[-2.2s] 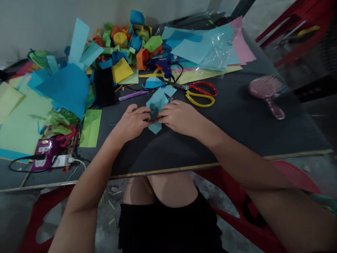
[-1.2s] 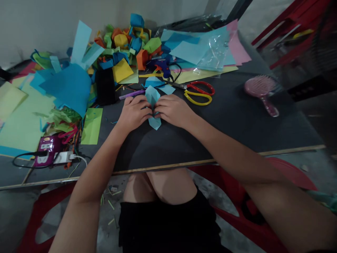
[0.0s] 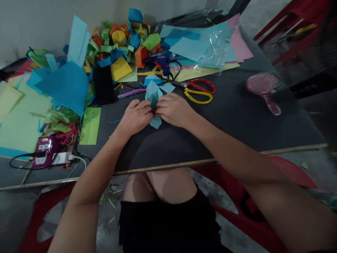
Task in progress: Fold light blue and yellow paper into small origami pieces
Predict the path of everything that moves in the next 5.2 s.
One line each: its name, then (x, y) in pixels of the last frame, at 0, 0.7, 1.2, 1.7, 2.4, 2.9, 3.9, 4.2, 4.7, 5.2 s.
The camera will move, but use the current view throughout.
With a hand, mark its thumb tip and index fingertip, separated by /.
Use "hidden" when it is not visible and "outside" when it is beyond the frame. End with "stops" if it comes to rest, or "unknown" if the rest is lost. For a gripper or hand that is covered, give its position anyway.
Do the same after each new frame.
left hand: (154, 115)/(151, 119) (151, 119)/(150, 121) (149, 122)/(151, 123) (147, 123)/(157, 120) (146, 118)/(151, 118) (147, 116)/(152, 115) (151, 118)/(156, 119) (149, 119)/(156, 120) stops
right hand: (155, 112)/(155, 117) (156, 112)/(155, 116) (157, 113)/(155, 117) (160, 115)/(157, 117) (164, 116)/(156, 119) (160, 107)/(151, 110) (170, 102)/(156, 102) (162, 110)/(153, 106) (161, 111)/(154, 111) (159, 112)/(154, 113)

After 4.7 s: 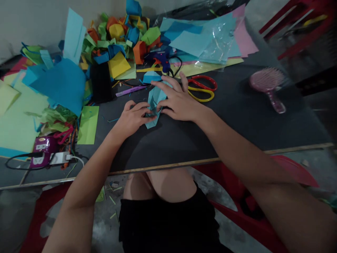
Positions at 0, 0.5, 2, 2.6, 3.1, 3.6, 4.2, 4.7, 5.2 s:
light blue origami paper: (154, 106) (154, 107) (147, 106) (152, 100) (152, 99) (150, 102) (154, 88) (148, 94) (148, 97)
left hand: (147, 117)/(154, 120) (147, 116)/(155, 119) (143, 111)/(140, 119) (145, 111)/(152, 95) (142, 108)/(153, 96) (142, 109)/(153, 96) (137, 103)/(141, 95) (138, 107)/(148, 94) (139, 107)/(150, 95)
right hand: (160, 110)/(153, 110) (158, 111)/(153, 112) (151, 112)/(155, 115) (156, 103)/(161, 107) (155, 102)/(160, 106) (154, 107)/(160, 110) (159, 93)/(164, 98) (154, 98)/(159, 101) (152, 102)/(157, 106)

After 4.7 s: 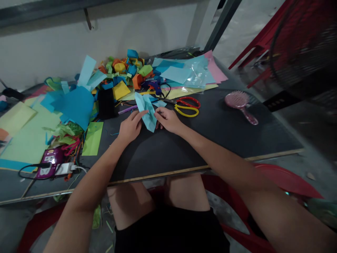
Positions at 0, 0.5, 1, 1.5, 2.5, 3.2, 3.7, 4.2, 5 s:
light blue origami paper: (146, 112) (147, 114) (150, 113) (146, 116) (152, 128) (151, 127) (150, 124) stops
left hand: (138, 122)/(146, 111) (139, 122)/(148, 112) (139, 120)/(147, 113) (137, 120)/(142, 115) (142, 127)/(147, 130) (150, 133)/(149, 130) (150, 134)/(148, 133) (145, 130)/(145, 130) (147, 134)/(148, 133)
right hand: (151, 115)/(155, 117) (150, 117)/(155, 121) (153, 118)/(157, 120) (152, 118)/(155, 121) (159, 123)/(157, 129) (155, 133)/(153, 134) (154, 130)/(154, 135) (152, 126)/(150, 130) (156, 129)/(150, 131)

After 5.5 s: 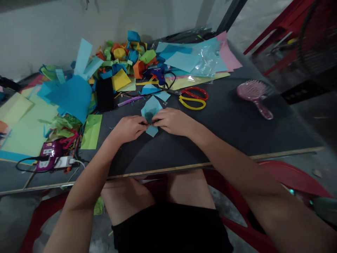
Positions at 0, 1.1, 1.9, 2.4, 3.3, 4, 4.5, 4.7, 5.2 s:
left hand: (145, 129)/(146, 130) (150, 129)/(149, 128) (153, 133)/(152, 127) stops
right hand: (157, 124)/(152, 128) (157, 117)/(154, 121) (159, 121)/(160, 124) (159, 122)/(159, 124) (157, 120)/(150, 123) (162, 125)/(156, 127) (159, 126)/(154, 128) (157, 126)/(155, 128) (157, 126)/(151, 127)

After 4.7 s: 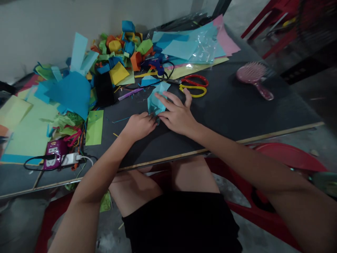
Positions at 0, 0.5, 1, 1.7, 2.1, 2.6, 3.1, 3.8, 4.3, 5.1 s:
light blue origami paper: (156, 105) (156, 105) (153, 106) (148, 104) (151, 104) (149, 104) stops
left hand: (157, 124)/(153, 121) (156, 124)/(153, 120) (147, 117)/(151, 114) (145, 115)/(148, 114) (149, 116)/(149, 116) (145, 118)/(147, 117) (150, 122)/(147, 117) (152, 123)/(147, 119) (154, 124)/(150, 117) (152, 124)/(147, 117)
right hand: (160, 116)/(157, 119) (159, 117)/(154, 118) (165, 118)/(153, 118) (158, 113)/(145, 113) (159, 113)/(150, 111) (160, 116)/(152, 115) (157, 119)/(151, 115) (156, 119)/(150, 113) (159, 114)/(151, 112) (156, 115)/(152, 117)

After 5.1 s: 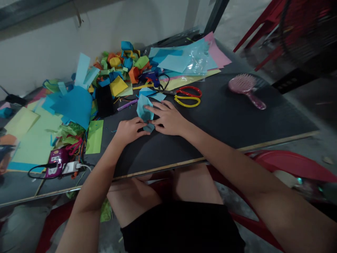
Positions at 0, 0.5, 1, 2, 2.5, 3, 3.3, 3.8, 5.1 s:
light blue origami paper: (146, 113) (146, 112) (146, 113) (148, 115) (147, 116) (148, 121) (147, 118) (148, 116) (151, 106)
left hand: (149, 133)/(146, 126) (148, 127)/(146, 127) (151, 127)/(146, 117) (145, 119)/(143, 122) (145, 118)/(144, 121) (151, 127)/(150, 124) (149, 124)/(148, 122) (148, 123)/(145, 121) (141, 114)/(139, 113)
right hand: (154, 125)/(149, 126) (152, 130)/(149, 125) (151, 120)/(150, 122) (153, 127)/(147, 111) (152, 125)/(145, 112) (151, 129)/(144, 113) (152, 127)/(145, 117) (152, 121)/(152, 121) (160, 107)/(157, 104)

